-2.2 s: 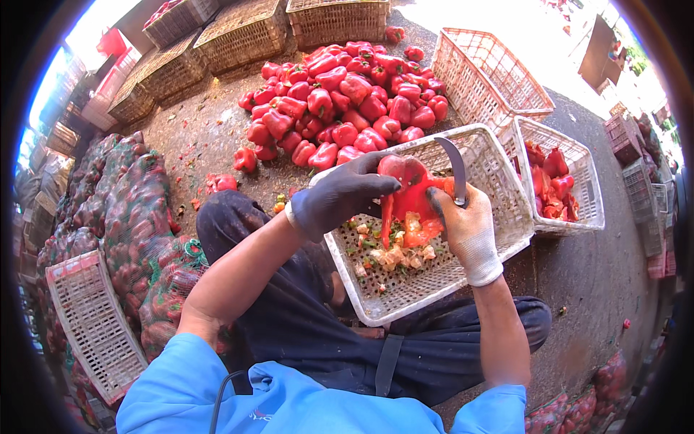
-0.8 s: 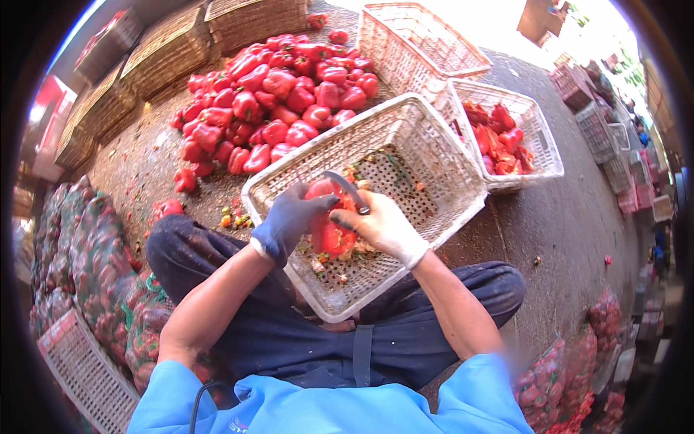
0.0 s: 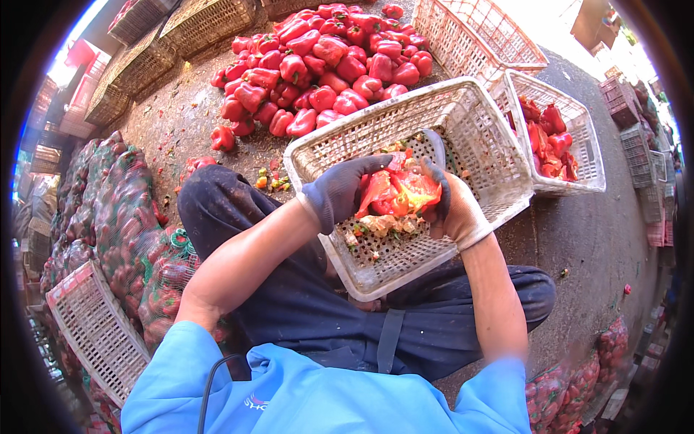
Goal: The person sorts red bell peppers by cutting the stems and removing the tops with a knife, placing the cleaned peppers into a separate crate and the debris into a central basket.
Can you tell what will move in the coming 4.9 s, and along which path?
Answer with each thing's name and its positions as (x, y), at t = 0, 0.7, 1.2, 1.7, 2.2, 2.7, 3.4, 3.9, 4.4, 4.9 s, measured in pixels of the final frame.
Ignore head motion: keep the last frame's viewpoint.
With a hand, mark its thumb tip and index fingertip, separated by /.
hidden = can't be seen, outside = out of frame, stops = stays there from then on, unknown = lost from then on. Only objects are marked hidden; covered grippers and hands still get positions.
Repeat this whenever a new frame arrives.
curved knife: (437, 152) (426, 156) (417, 163) (426, 157) (431, 156) (476, 146) (454, 149) (436, 178) (470, 166) (443, 159)
split red bell pepper: (398, 190) (373, 153) (382, 157) (389, 159) (380, 160) (376, 143) (367, 186) (411, 118) (552, 149) hidden
left hand: (390, 159)/(407, 166) (355, 132)/(358, 111) (363, 149)/(359, 120) (370, 157)/(367, 134) (361, 149)/(361, 127) (347, 132)/(347, 113) (366, 160)/(364, 153) (428, 84)/(424, 79) (425, 127)/(413, 142) (408, 158)/(404, 170)
right hand: (424, 162)/(410, 179) (430, 153)/(399, 169) (419, 170)/(389, 181) (423, 171)/(389, 176) (424, 165)/(394, 179) (473, 157)/(434, 175) (429, 163)/(427, 162) (425, 179)/(418, 194) (433, 171)/(436, 167) (410, 175)/(409, 172)

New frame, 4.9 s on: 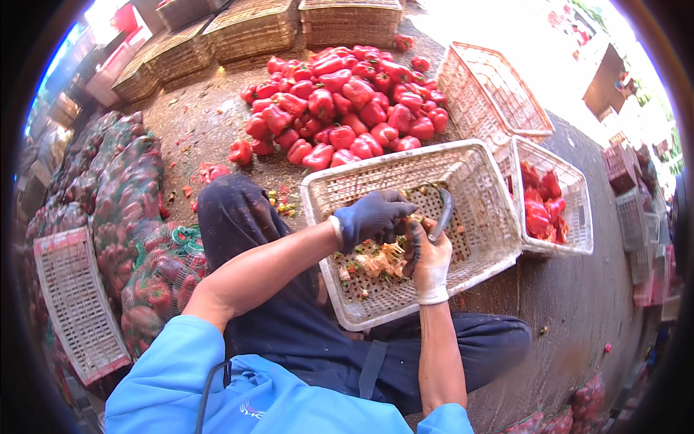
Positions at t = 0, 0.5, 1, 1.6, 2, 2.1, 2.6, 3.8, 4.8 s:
curved knife: (445, 213) (440, 212) (450, 214) (497, 219) (465, 236) (457, 241) (443, 239) (400, 189) (410, 196)
red bell pepper: (358, 91) (358, 91) (358, 91) (358, 91) (358, 94) (363, 99) (365, 91) (367, 170) (378, 194)
left hand: (414, 208)/(408, 218) (406, 231)/(403, 220) (401, 214)/(402, 213) (364, 143)/(369, 133) (344, 102)/(362, 83) (350, 105)/(372, 89) (364, 95)/(372, 78) (373, 182)/(352, 154) (374, 181)/(378, 179)
right hand: (413, 223)/(412, 220) (417, 219)/(413, 228) (436, 217)/(421, 229) (484, 231)/(471, 244) (448, 251)/(444, 256) (439, 254)/(437, 260) (425, 247)/(423, 251) (390, 210)/(400, 174) (380, 210)/(398, 196)

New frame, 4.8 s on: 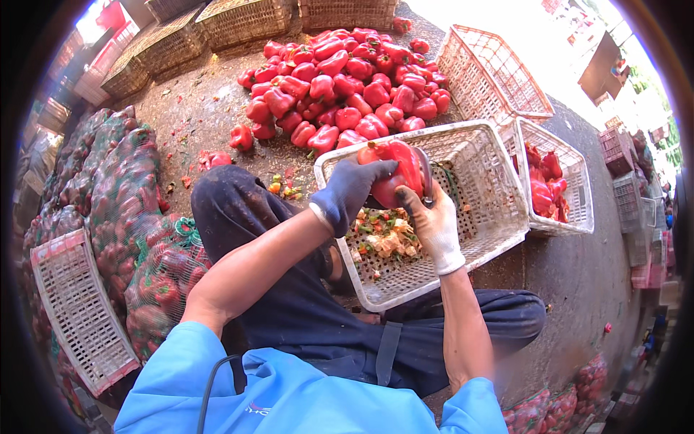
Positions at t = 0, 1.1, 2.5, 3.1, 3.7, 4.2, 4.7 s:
curved knife: (426, 175) (468, 186) (472, 163) (453, 194) (462, 184) (532, 211) (567, 232)
red bell pepper: (395, 173) (401, 170) (397, 186) (384, 163) (413, 190) (450, 206) hidden
left hand: (391, 160)/(393, 158) (394, 184)/(392, 172) (385, 194)/(385, 184) (370, 164)/(371, 158) (390, 193)/(394, 189) (423, 204)/(426, 198) (439, 77)/(430, 68)
right hand: (398, 188)/(413, 174) (441, 189)/(437, 192) (446, 190)/(440, 178) (440, 210)/(435, 196) (433, 200)/(436, 211) (511, 222)/(508, 213) (566, 221)/(563, 220)

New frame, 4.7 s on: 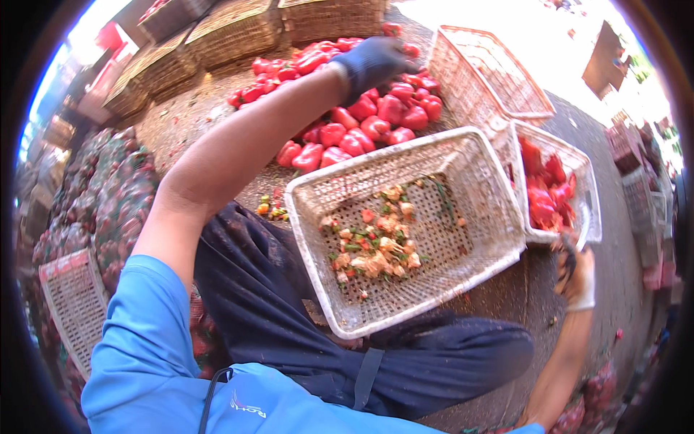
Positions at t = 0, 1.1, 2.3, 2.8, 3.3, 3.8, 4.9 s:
curved knife: (568, 245) (481, 219) (437, 203) (422, 208) (402, 218) (428, 210) (423, 202)
red bell pepper: (357, 143) (361, 147) (389, 209) (377, 211) (376, 204) (351, 189) (380, 222)
left hand: (411, 85)/(403, 76) (363, 152)/(356, 133) (386, 232)/(373, 173) (376, 227)/(355, 184) (374, 227)/(350, 182) (348, 188)/(335, 164) (380, 227)/(364, 192)
right hand: (567, 233)/(563, 231) (463, 241)/(456, 243) (416, 223)/(402, 231) (391, 233)/(403, 209) (387, 240)/(399, 194) (395, 230)/(405, 208) (392, 226)/(396, 207)

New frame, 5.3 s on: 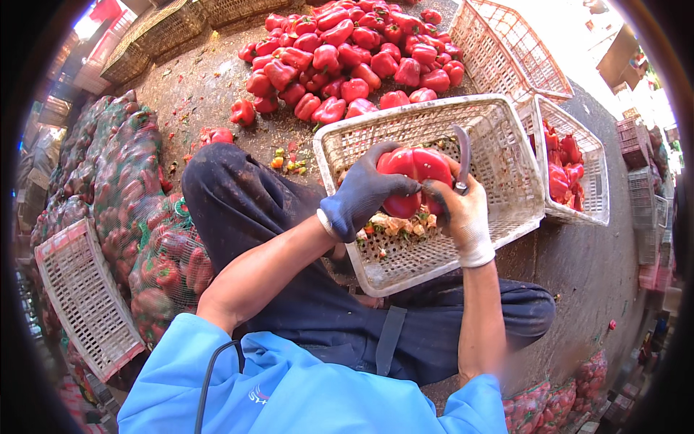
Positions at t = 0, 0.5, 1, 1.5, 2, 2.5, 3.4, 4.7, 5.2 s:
curved knife: (464, 157) (489, 166) (594, 183) (506, 162) (463, 162) (446, 160) (475, 160) (491, 164) (470, 166)
red bell pepper: (414, 179) (419, 183) (408, 197) (416, 178) (426, 191) (408, 193) (401, 188) (565, 183) hidden
left hand: (416, 185)/(405, 150) (390, 167)/(423, 164) (400, 197)/(419, 167) (417, 213)/(408, 139) (422, 218)/(423, 147) (419, 168)/(411, 164) (403, 160)/(403, 157) (458, 162)/(451, 168) (413, 143)/(414, 162)
right hand: (428, 183)/(429, 158) (440, 201)/(442, 184) (572, 178)/(567, 179) (491, 176)/(480, 177) (438, 183)/(433, 187) (414, 190)/(411, 183) (460, 162)/(438, 161) (465, 170)/(459, 174) (440, 179)/(445, 169)

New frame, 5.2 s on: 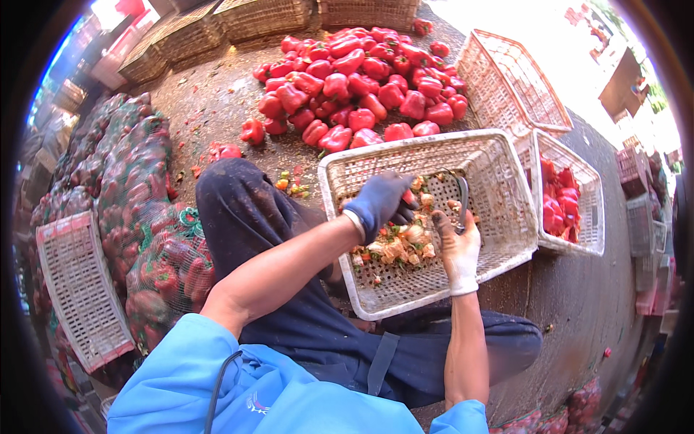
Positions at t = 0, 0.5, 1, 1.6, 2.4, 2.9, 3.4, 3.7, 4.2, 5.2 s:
curved knife: (464, 200) (464, 198) (609, 205) (567, 195) (464, 172) (466, 185) (440, 187) (456, 187) (420, 196) (452, 188)
red bell pepper: (335, 139) (335, 139) (335, 139) (339, 140) (404, 144) (433, 186) (403, 197) (395, 185) (398, 180) (405, 205)
left hand: (411, 176)/(412, 194) (453, 212)/(454, 201) (365, 109)/(353, 101) (347, 139)/(338, 133) (399, 154)/(415, 150) (399, 210)/(417, 173) (405, 196)/(404, 177) (401, 184)/(398, 174) (401, 189)/(376, 156) (411, 201)/(417, 187)
right hand: (435, 211)/(441, 202) (455, 207)/(462, 201) (587, 208)/(582, 211) (547, 213)/(541, 206) (463, 180)/(440, 191) (446, 203)/(430, 202) (417, 201)/(417, 200) (424, 204)/(435, 185) (416, 221)/(428, 183) (428, 203)/(428, 195)

